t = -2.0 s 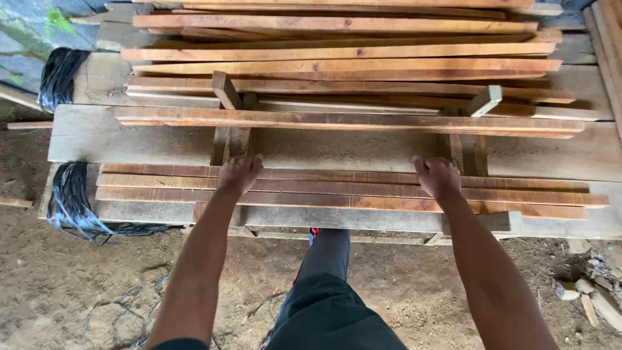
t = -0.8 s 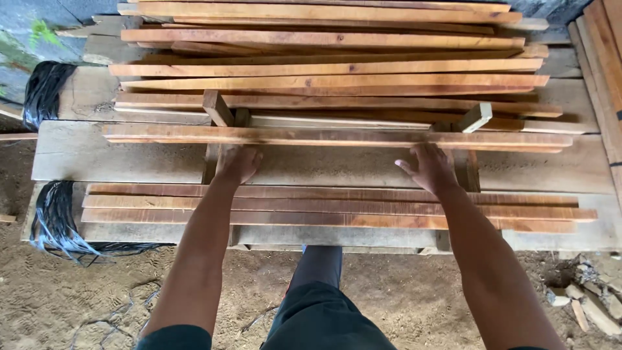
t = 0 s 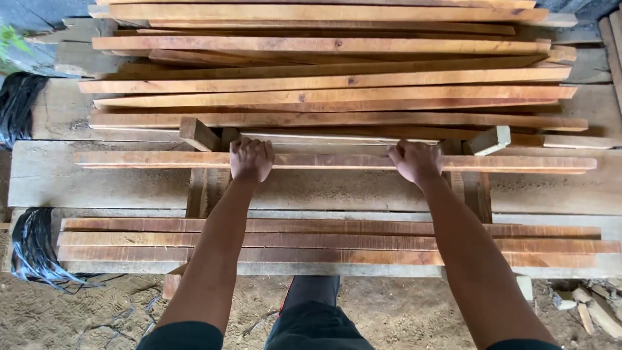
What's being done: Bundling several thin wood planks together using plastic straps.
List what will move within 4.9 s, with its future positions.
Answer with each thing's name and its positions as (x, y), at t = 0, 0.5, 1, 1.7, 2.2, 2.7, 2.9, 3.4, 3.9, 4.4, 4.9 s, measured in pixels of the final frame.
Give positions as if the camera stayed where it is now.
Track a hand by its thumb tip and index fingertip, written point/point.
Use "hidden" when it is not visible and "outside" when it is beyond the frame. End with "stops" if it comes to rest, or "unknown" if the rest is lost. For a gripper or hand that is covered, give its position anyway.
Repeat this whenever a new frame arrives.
long thin wood plank: (335, 161) (335, 160) (337, 177) (339, 209) (339, 209) (339, 215) (338, 217) (341, 215) (341, 215) (334, 213) (316, 212)
left hand: (268, 143)/(265, 152) (267, 148)/(263, 158) (270, 160)/(265, 172) (273, 189)/(264, 198) (272, 192)/(270, 199) (275, 198)/(270, 202) (271, 202)/(269, 203) (271, 201)/(265, 203) (272, 198)/(266, 201) (274, 198)/(269, 197) (277, 206)/(277, 189)
right hand: (393, 150)/(402, 160) (399, 150)/(410, 167) (401, 167)/(410, 183) (398, 197)/(408, 203) (407, 196)/(414, 199) (411, 205)/(413, 211) (410, 206)/(413, 204) (411, 204)/(415, 205) (410, 204)/(417, 209) (410, 203)/(416, 211) (355, 218)/(367, 200)

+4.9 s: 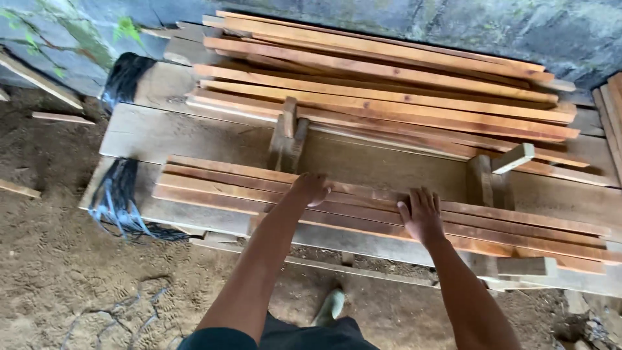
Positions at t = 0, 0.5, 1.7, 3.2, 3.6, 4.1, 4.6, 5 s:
long thin wood plank: (367, 192) (386, 201) (390, 201) (395, 190) (390, 190) (386, 186) (392, 193) (392, 193)
black plastic strap: hidden hidden hidden hidden hidden hidden (94, 154) (133, 143)
left hand: (326, 189)/(325, 177) (232, 172)/(227, 156) (215, 164)/(210, 163) (209, 199)/(210, 176) (209, 202)/(213, 180) (138, 178)/(116, 176) (99, 147)/(111, 151) (140, 137)/(151, 133)
right hand: (398, 205)/(409, 192) (292, 194)/(306, 181) (298, 191)/(309, 174) (289, 199)/(321, 187) (249, 201)/(270, 177) (251, 194)/(273, 182) (247, 193)/(271, 184) (249, 192)/(269, 187)

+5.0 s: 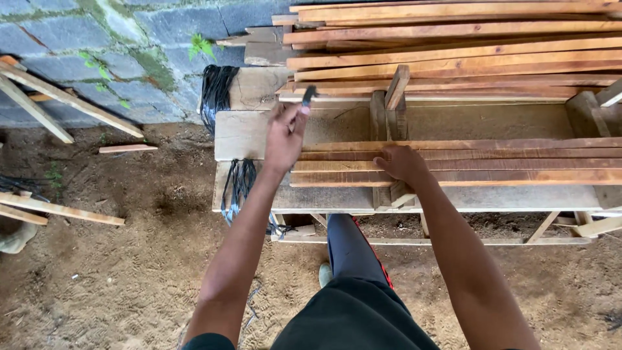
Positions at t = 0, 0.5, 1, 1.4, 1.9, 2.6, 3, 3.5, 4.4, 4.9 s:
black plastic strap: (296, 119) (343, 137) (402, 115) (496, 121) (514, 122) (474, 106) (471, 115) (479, 108) (479, 106) (481, 101)
left hand: (303, 111)/(313, 105) (345, 114)/(349, 108) (372, 95)/(375, 90) (442, 98)/(445, 95) (505, 108)/(508, 104) (403, 86)/(409, 88) (472, 116)/(478, 100) (442, 110)/(453, 103) (437, 107)/(430, 107) (460, 101)/(450, 100)
right hand: (373, 159)/(383, 154) (344, 129)/(337, 134) (421, 127)/(426, 147) (548, 138)/(545, 155) (511, 132)/(507, 129) (501, 111)/(499, 119) (468, 118)/(463, 123) (515, 114)/(517, 124) (562, 125)/(559, 127) (511, 106)/(505, 107)

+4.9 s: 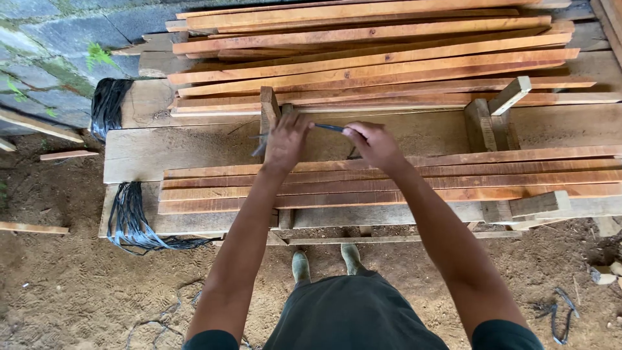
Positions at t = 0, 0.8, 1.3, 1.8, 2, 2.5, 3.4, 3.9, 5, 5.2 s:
black plastic strap: (328, 127) (329, 142) (329, 148) (327, 160) (325, 160) (325, 154) (331, 161) (345, 176) (310, 181) (298, 190)
left hand: (313, 126)/(306, 124) (328, 170)/(321, 162) (328, 172)/(325, 158) (326, 231)/(332, 213) (324, 236)/(331, 226) (322, 201)/(322, 191) (318, 229)/(327, 218) (319, 237)/(329, 230) (284, 185)/(290, 173) (278, 164)/(285, 150)
right hand: (349, 136)/(347, 136) (338, 149)/(343, 155) (340, 153)/(339, 154) (339, 162)/(338, 164) (337, 160)/(337, 165) (329, 154)/(339, 163) (335, 159)/(341, 162) (352, 212)/(351, 199) (325, 162)/(328, 177) (317, 146)/(317, 158)

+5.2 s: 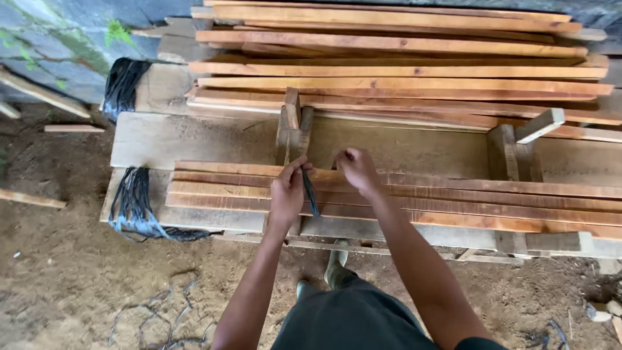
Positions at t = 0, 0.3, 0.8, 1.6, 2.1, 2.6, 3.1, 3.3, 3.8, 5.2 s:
black plastic strap: (313, 199) (319, 189) (320, 184) (318, 188) (320, 185) stops
left hand: (298, 172)/(305, 158) (310, 177)/(315, 163) (321, 186)/(320, 186) (314, 157)/(317, 158) (325, 161)/(327, 160) (327, 158)/(327, 157) (329, 158)/(326, 156) (329, 158)/(326, 156) (333, 162)/(332, 161) (329, 168)/(335, 176)
right hand: (336, 156)/(335, 168) (327, 132)/(327, 143) (322, 136)/(324, 148) (327, 139)/(327, 147) (323, 131)/(324, 139) (358, 131)/(343, 145) (343, 151)/(338, 147) (341, 154)/(344, 146) (344, 156)/(345, 158) (335, 158)/(331, 161)

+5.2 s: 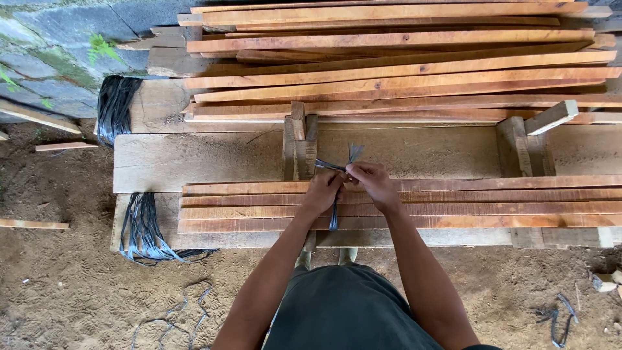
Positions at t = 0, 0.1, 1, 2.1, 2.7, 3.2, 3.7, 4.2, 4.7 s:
right hand: (346, 167)/(342, 170) (346, 174)/(344, 167) (349, 173)/(348, 174) (351, 188)/(350, 189) (348, 181)/(345, 179) (340, 180)/(343, 178) (342, 168)/(349, 168) (344, 167)/(346, 174) (336, 160)/(344, 173)

